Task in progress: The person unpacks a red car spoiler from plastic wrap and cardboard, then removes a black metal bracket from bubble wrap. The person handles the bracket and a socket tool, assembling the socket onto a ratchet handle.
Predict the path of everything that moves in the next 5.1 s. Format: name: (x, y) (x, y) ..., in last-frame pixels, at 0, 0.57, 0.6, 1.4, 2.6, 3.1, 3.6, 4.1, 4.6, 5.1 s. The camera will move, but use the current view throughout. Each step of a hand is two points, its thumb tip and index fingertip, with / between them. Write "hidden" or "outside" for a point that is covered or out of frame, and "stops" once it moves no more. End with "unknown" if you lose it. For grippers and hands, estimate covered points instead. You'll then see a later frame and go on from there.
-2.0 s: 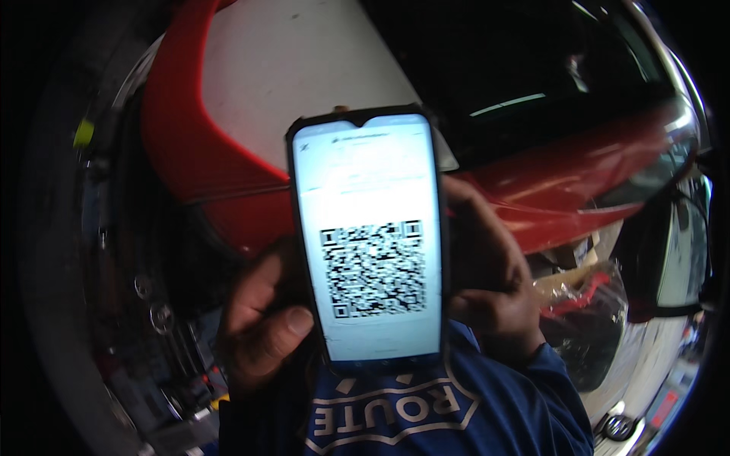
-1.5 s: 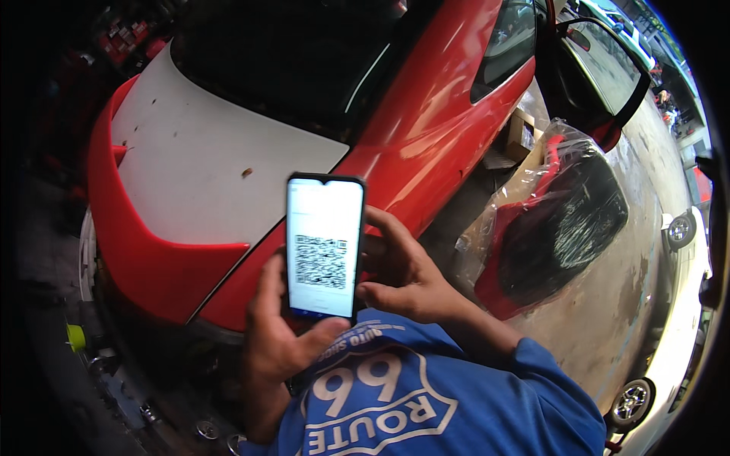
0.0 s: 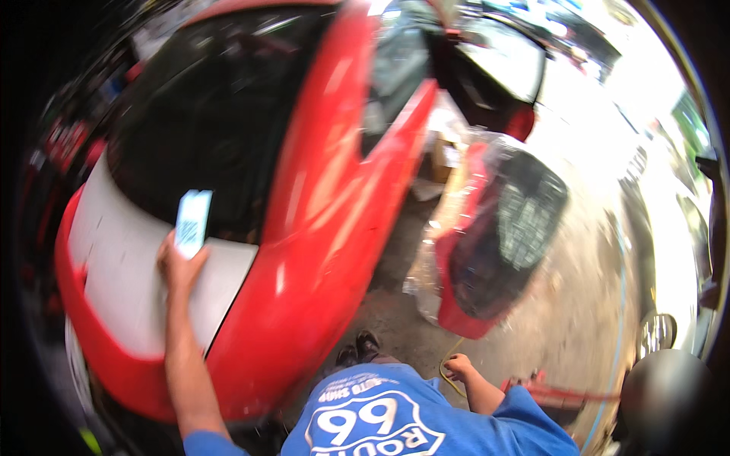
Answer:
smartphone: (192, 223) (190, 215) (191, 214) (227, 249) hidden hidden hidden hidden hidden hidden
red car door: (490, 80) (490, 80) (490, 80) (490, 80) (490, 80) (490, 80) (490, 80) (517, 91) (515, 98) (525, 122)
clear plastic bag: (490, 228) (490, 228) (490, 228) (490, 228) (490, 228) (490, 228) (490, 228) (490, 228) (490, 228) (492, 212)
cardboard packing sheet: (445, 217) (445, 217) (445, 217) (445, 217) (445, 217) (445, 217) (445, 217) (445, 217) (445, 217) (481, 160)
left hand: (203, 249)/(179, 227) (195, 239)/(171, 213) (195, 239)/(171, 213) (363, 270)/(354, 245) (529, 304)/(518, 303) (558, 253)/(551, 257) (561, 213)/(555, 218) (544, 195)/(537, 202) (532, 174)/(531, 180) (512, 180)/(507, 178)
right hand: (442, 365)/(447, 357) (412, 390)/(420, 382) (412, 392)/(420, 384) (444, 415)/(449, 410) (569, 362)/(567, 361) (585, 329)/(581, 330) (579, 154)/(576, 150) (530, 123)/(526, 103) (526, 121)/(525, 102) (540, 122)/(540, 102)

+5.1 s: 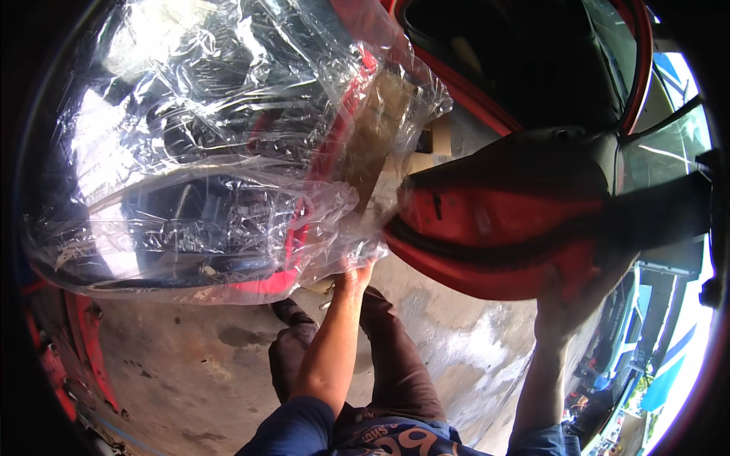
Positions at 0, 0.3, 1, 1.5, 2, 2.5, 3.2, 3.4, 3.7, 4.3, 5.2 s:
red car door: (525, 217) (528, 242) (502, 123) (498, 128) (501, 128) (497, 85) (489, 33) stops
red and black car spoiler: (200, 160) (191, 167) (166, 199) (157, 194) (162, 192) (163, 191) (153, 183) (182, 188) (210, 190) (198, 198) (206, 229)
clear plastic bag: (234, 160) (225, 171) (200, 206) (191, 205) (201, 204) (206, 211) (186, 205) (212, 203) (233, 208) (238, 185) (256, 217)
cardboard packing sheet: (376, 142) (352, 164) (313, 230) (308, 233) (319, 239) (310, 230) (297, 233) (332, 226) (366, 223) (370, 263) (353, 284)
left hand: (346, 242)/(353, 233) (311, 274)/(322, 264) (248, 332)/(257, 315) (239, 329)/(234, 318) (239, 330)/(235, 316) (234, 334)/(234, 322) (251, 319)/(253, 306) (299, 311)/(296, 297) (331, 326)/(331, 318) (218, 352)/(219, 360) (250, 353)/(256, 349)
right hand: (551, 261)/(637, 235) (573, 295)/(630, 277) (541, 93)/(600, 63) (554, 100)/(608, 69) (561, 95)/(604, 67) unknown

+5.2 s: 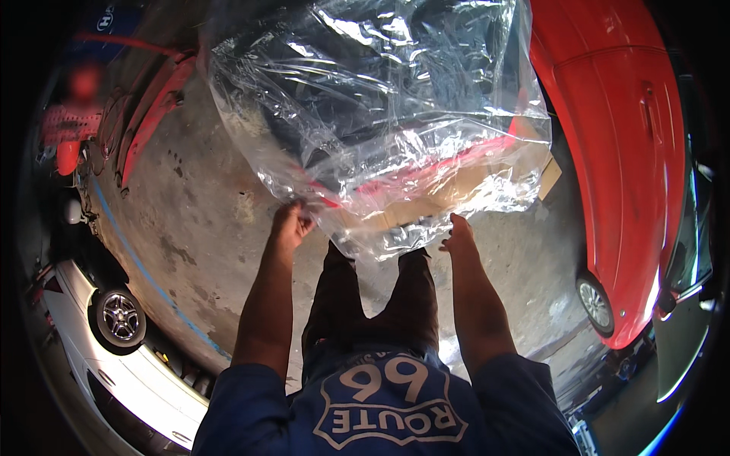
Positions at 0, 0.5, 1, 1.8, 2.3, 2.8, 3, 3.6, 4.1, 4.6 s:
red and black car spoiler: (382, 91) (382, 91) (382, 91) (382, 91) (382, 91) (382, 91) (382, 91) (352, 84) (371, 55) (362, 14)
clear plastic bag: (382, 120) (373, 128) (375, 125) (369, 123) (341, 110) (327, 59) (353, 68) (365, 100) (373, 71) (366, 27)
left hand: (302, 200)/(308, 201) (293, 209)/(292, 212) (341, 186)/(341, 186) (322, 242)/(318, 218) (254, 169)/(259, 163) (249, 132)/(255, 126) (253, 142)/(259, 144) (270, 208)/(273, 197) outside/(228, 16) (225, 23)/(256, 32)
right hand: (449, 214)/(445, 218) (450, 151)/(439, 139) (461, 193)/(462, 199) (390, 221)/(389, 217) (414, 185)/(405, 185) (431, 42)/(445, 23) (431, 111)/(424, 108) (422, 160)/(426, 161) (426, 165)/(443, 162) (536, 35)/(514, 40)

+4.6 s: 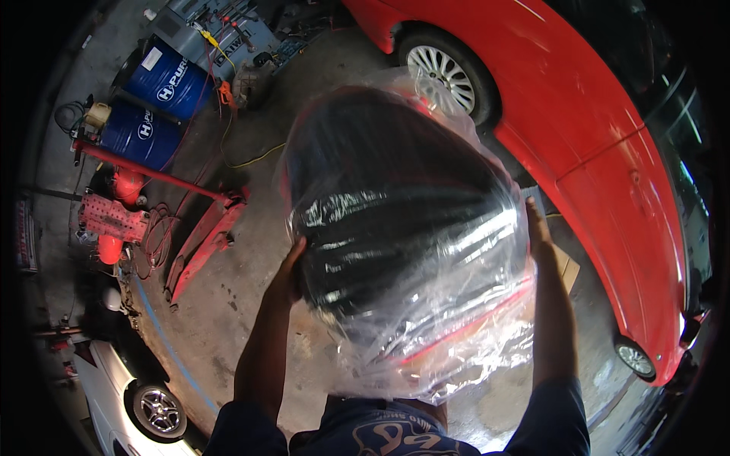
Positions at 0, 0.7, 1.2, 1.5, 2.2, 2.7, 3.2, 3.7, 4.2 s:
red and black car spoiler: (405, 222) (409, 217) (466, 266) (455, 279) (429, 276) (397, 260) (449, 301) (430, 284) (450, 294)
clear plastic bag: (411, 239) (413, 226) (467, 275) (463, 291) (461, 292) (418, 279) (492, 335) (492, 330) (481, 315)
left hand: (299, 238)/(321, 237) (302, 249)/(325, 244) (342, 305)/(364, 299) (357, 301)/(377, 298) (329, 300)/(346, 306) (310, 268)/(323, 279) (582, 288)/(585, 275) (549, 294)/(546, 284) (553, 221)/(549, 215)
right hand: (537, 200)/(520, 202) (546, 196)/(533, 198) (604, 281)/(593, 271) (584, 285)/(574, 275) (577, 233)/(566, 224) (496, 383)/(497, 378) (485, 347)/(481, 346) (481, 346)/(476, 346) (495, 371)/(487, 370)

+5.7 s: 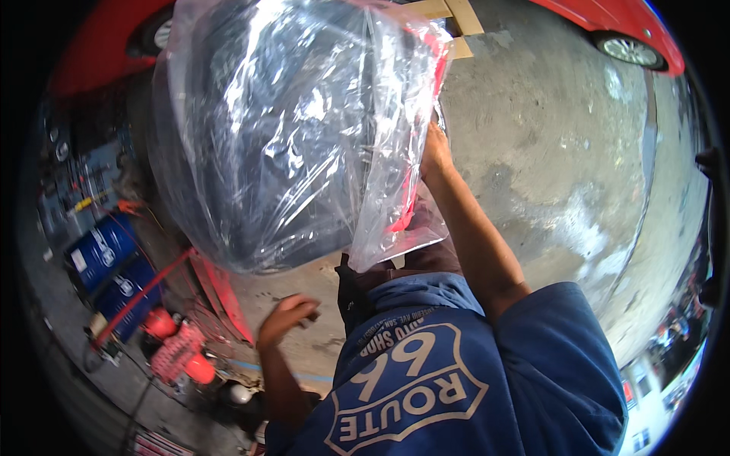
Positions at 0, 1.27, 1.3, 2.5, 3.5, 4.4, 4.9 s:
red and black car spoiler: (302, 125) (313, 149) (314, 149) (318, 139) (327, 137) (308, 118) (302, 101)
clear plastic bag: (302, 131) (313, 156) (313, 155) (318, 135) (331, 134) (263, 113) (346, 148)
left hand: (308, 300)/(311, 304) (263, 277)/(265, 254) (263, 275)/(265, 252) (325, 281)/(321, 262) (407, 163)/(412, 147) (413, 134)/(417, 127) (414, 121)/(413, 113)
right hand: (422, 114)/(408, 114) (439, 112)/(433, 113) (441, 101)/(433, 99) (441, 71)/(430, 59) (397, 39)/(392, 40) outside (421, 61)/(393, 32)

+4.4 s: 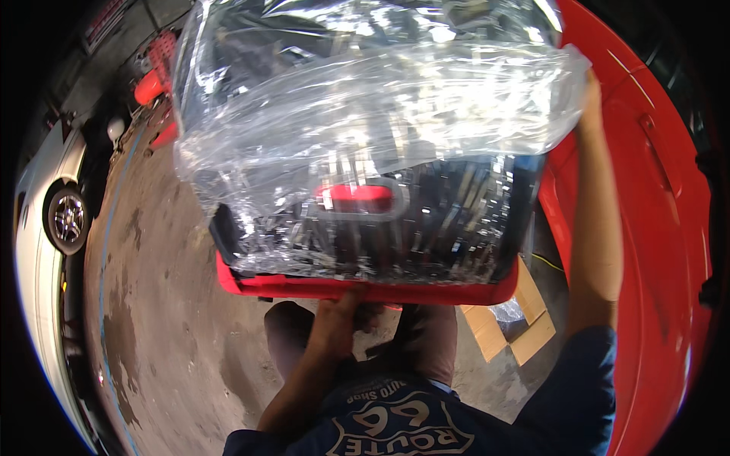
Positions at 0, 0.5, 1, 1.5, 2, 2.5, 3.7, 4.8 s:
red and black car spoiler: (371, 154) (392, 150) (387, 142) (376, 155) (347, 145) (347, 145) (386, 123) (333, 155)
clear plastic bag: (376, 97) (357, 106) (266, 29) (228, 51) (261, 4) outside outside (520, 112)
left hand: (357, 281)/(370, 290) (379, 281)/(391, 283) (386, 283)/(398, 288) (355, 326)/(368, 305) (199, 64)/(203, 63) (219, 39)/(223, 40) outside unknown
right hand: (560, 70)/(559, 60) (504, 191)/(541, 89) outside outside outside outside outside (471, 278)/(513, 212)

